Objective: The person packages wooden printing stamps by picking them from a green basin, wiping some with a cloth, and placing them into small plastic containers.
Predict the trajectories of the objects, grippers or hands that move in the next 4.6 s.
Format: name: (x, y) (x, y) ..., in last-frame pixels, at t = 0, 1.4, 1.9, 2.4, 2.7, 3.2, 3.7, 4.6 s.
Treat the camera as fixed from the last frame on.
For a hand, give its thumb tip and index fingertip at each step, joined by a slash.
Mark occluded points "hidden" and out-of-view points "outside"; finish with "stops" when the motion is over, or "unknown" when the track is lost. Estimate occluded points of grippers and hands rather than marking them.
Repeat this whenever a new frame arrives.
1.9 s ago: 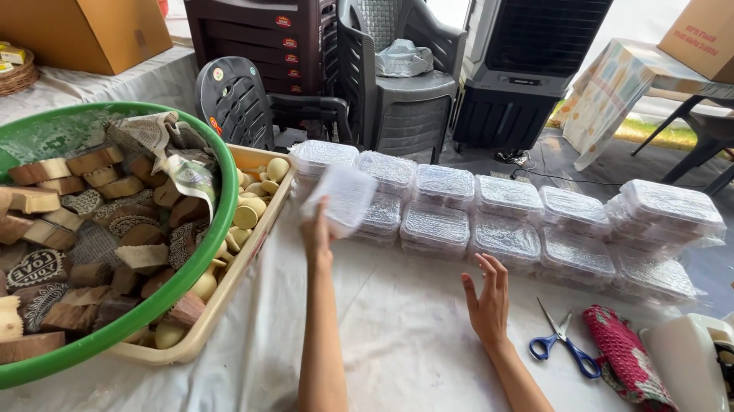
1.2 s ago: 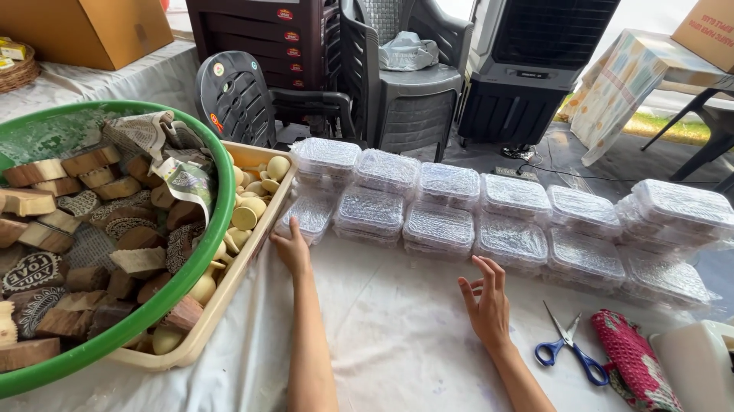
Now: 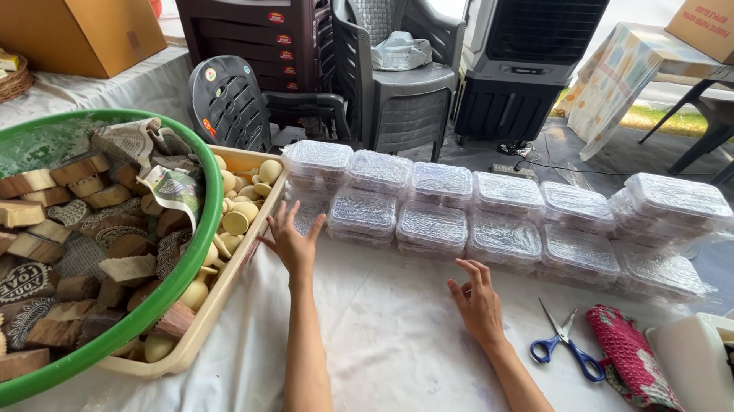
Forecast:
bubble-wrapped plastic container: (679, 198) (676, 196) (545, 206) (485, 247) (478, 245) (329, 206) (296, 218) (305, 218)
left hand: (324, 217)/(298, 204) (471, 296)/(475, 290) (468, 281)/(468, 263) (450, 255)/(447, 252) (439, 244)/(439, 245) (297, 215)/(303, 222) (289, 234)/(269, 232) (299, 233)/(264, 235)
right hand: (449, 283)/(460, 261) (627, 205)/(653, 192) (523, 242)/(535, 225) (470, 290)/(468, 271) (477, 291)/(497, 267) (486, 290)/(499, 268) (483, 290)/(496, 268) (481, 287)/(493, 267)

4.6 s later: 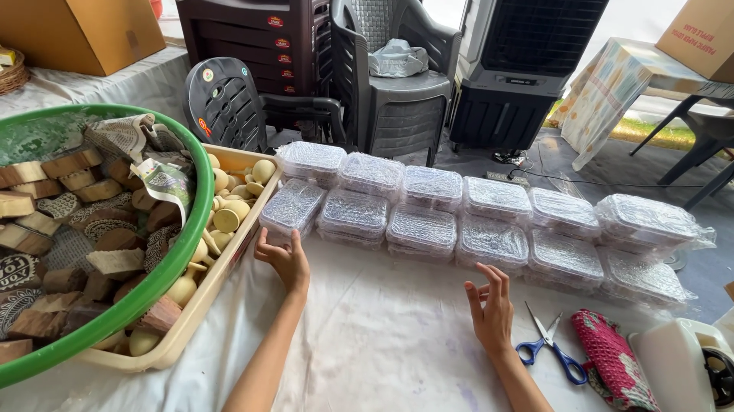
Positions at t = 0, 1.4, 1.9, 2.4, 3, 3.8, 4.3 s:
light leaf-shaped wooden stamp: (118, 262) (118, 262) (118, 262) (118, 262) (118, 262) (144, 242) (230, 180)
right hand: (467, 284)/(479, 266) (445, 335)/(456, 314) (439, 338)/(447, 319) (434, 339)/(442, 320) (434, 341)/(439, 319) (435, 347)/(441, 324) (441, 345)/(446, 324)

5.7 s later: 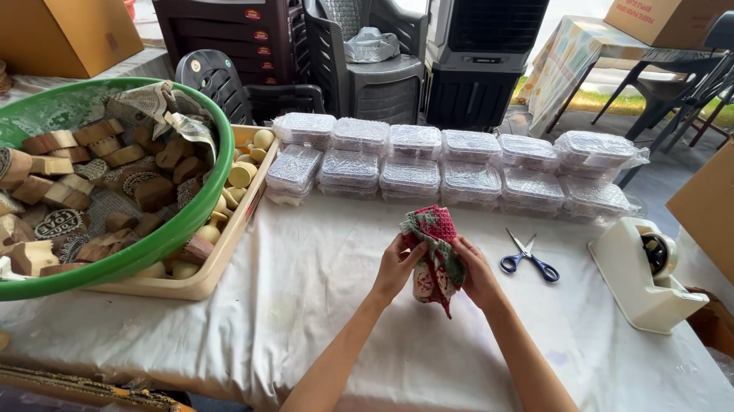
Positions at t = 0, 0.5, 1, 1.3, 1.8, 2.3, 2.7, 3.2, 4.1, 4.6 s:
pink and green patterned cloth: (435, 252) (434, 261) (509, 243) (503, 239) (426, 268) (475, 254) (479, 252) (452, 254) (449, 254) (428, 249)
light leaf-shaped wooden stamp: hidden hidden (434, 271) (438, 269) (435, 267) (432, 264) (432, 260) (440, 257) (431, 259) (425, 255)
left hand: (425, 244)/(425, 238) (427, 251)/(427, 234) (429, 276)/(422, 257) (431, 279)/(422, 264) (420, 273)/(410, 230) (423, 271)/(421, 250) (419, 263)/(418, 254) (434, 271)/(426, 259) (440, 279)/(427, 229) (431, 268)/(416, 232)
right hand: (457, 241)/(446, 237) (450, 250)/(440, 238) (525, 229)/(512, 217) (527, 228)/(515, 216) (449, 270)/(429, 257) (492, 252)/(472, 239) (491, 246)/(480, 230) (458, 239)/(448, 235) (442, 247)/(444, 236) (420, 266)/(427, 231)

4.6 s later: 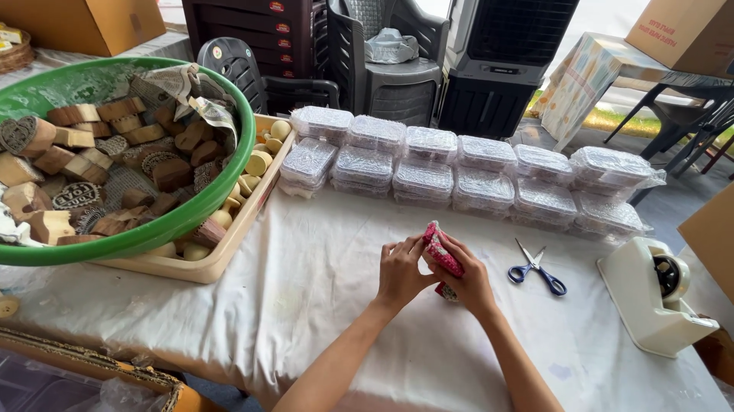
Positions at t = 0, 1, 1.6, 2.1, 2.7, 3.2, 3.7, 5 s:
pink and green patterned cloth: (442, 255) (455, 269) (450, 260) (445, 267) (448, 258) (444, 274) (445, 267) (498, 260)
light leaf-shaped wooden stamp: (437, 262) (425, 253) hidden hidden (436, 269) hidden hidden (440, 241)
left hand: (442, 274)/(430, 237) (445, 273)/(425, 230) (443, 286)/(440, 243) (436, 283)/(427, 238) (437, 289)/(422, 235) (437, 289)/(424, 234) (440, 288)/(428, 237) (441, 261)/(438, 237)
right hand: (432, 272)/(441, 237) (441, 268)/(445, 250) (441, 264)/(453, 239) (436, 277)/(445, 246) (434, 276)/(446, 245) (436, 284)/(442, 270) (437, 287)/(441, 250) (504, 240)/(499, 241)

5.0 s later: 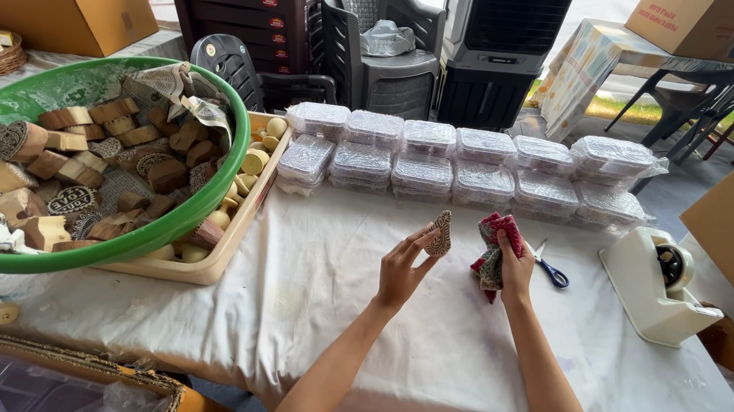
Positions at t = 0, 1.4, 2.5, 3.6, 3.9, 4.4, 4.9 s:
pink and green patterned cloth: (497, 252) (500, 254) (496, 254) (447, 249) (447, 250) (467, 255) (456, 264)
light leaf-shaped wooden stamp: (438, 235) (431, 260) stops
small dark wooden stamp: (132, 201) hidden (314, 133) hidden hidden (419, 241) (438, 262)
left hand: (439, 254)/(435, 230) (145, 210)/(98, 211) (299, 138)/(321, 126) (432, 236)/(445, 232) (430, 236)/(442, 232) (415, 226)/(427, 227) (429, 237)/(437, 250)
right hand: (503, 232)/(498, 233) (510, 235)/(505, 235) (504, 235)/(500, 234) (432, 262)/(453, 225) (438, 262)/(448, 236) (459, 249)/(471, 233) (440, 277)/(445, 242)

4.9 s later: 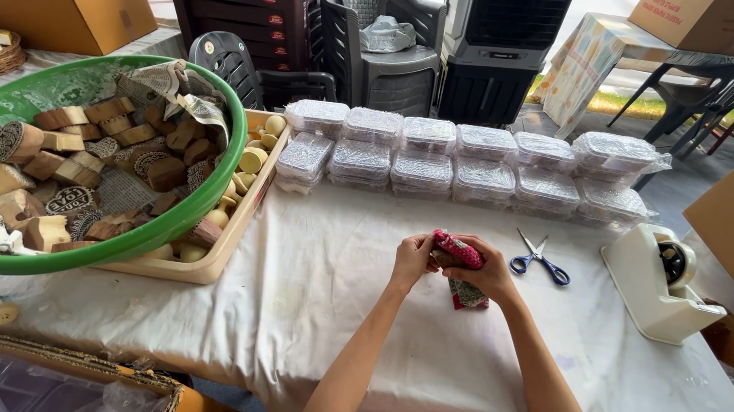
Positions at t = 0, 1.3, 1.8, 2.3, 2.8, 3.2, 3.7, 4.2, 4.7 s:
pink and green patterned cloth: (461, 259) (466, 249) (464, 248) (465, 252) (475, 242) (468, 247) (462, 246) (475, 250) (475, 275)
small dark wooden stamp: (443, 257) hidden hidden hidden hidden (449, 239) (443, 238) (443, 236) (449, 242)
left hand: (433, 232)/(441, 245) (458, 256)/(448, 225) (456, 257)/(448, 226) (453, 252)/(445, 223) (454, 255)/(451, 225) (456, 254)/(449, 225) (454, 251)/(447, 217) (447, 251)/(445, 213) (454, 253)/(444, 231)
right hand: (445, 272)/(449, 237) (453, 248)/(462, 228) (450, 249)/(465, 236) (456, 249)/(461, 227) (460, 244)/(475, 220) (456, 251)/(465, 232) (450, 250)/(465, 227) (471, 243)/(482, 245) (463, 256)/(468, 231)

